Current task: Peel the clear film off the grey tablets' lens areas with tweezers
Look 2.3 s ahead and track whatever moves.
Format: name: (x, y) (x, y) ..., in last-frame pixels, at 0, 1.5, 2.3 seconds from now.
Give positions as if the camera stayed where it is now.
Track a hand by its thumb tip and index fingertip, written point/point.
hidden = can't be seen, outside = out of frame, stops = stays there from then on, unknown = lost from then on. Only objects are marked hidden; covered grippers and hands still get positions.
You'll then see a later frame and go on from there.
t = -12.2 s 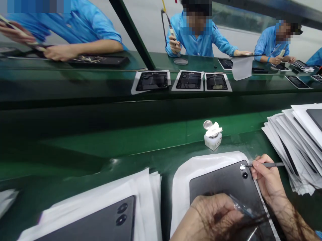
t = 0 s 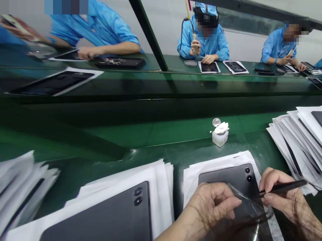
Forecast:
black tweezers: (282, 188) (288, 189) (271, 168)
left hand: (242, 201)/(231, 212) (240, 201)/(230, 218) (238, 204)/(231, 221)
right hand: (263, 198)/(266, 194) (267, 195)/(273, 197) (257, 166)/(262, 170)

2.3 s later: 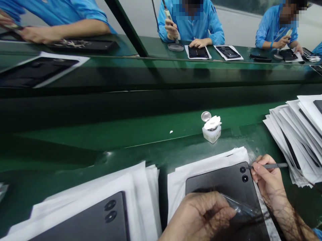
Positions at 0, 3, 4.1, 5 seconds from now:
black tweezers: (269, 166) (297, 209) (304, 216) (273, 178)
clear plastic film sheet: (241, 211) (246, 212) (245, 209) (245, 219)
left hand: (233, 210)/(225, 228) (238, 212)/(232, 212) (237, 210)/(231, 214) (235, 226)/(236, 232)
right hand: (254, 165)/(260, 168) (282, 217)/(288, 212) (277, 232)/(293, 229) (256, 174)/(265, 180)

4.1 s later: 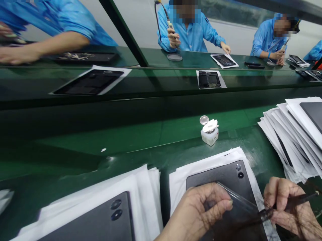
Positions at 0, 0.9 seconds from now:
black tweezers: (291, 203) (266, 174)
clear plastic film sheet: (241, 202) (240, 212)
left hand: (233, 203)/(228, 208) (231, 218)/(232, 223)
right hand: (268, 218)/(281, 214) (250, 171)/(259, 177)

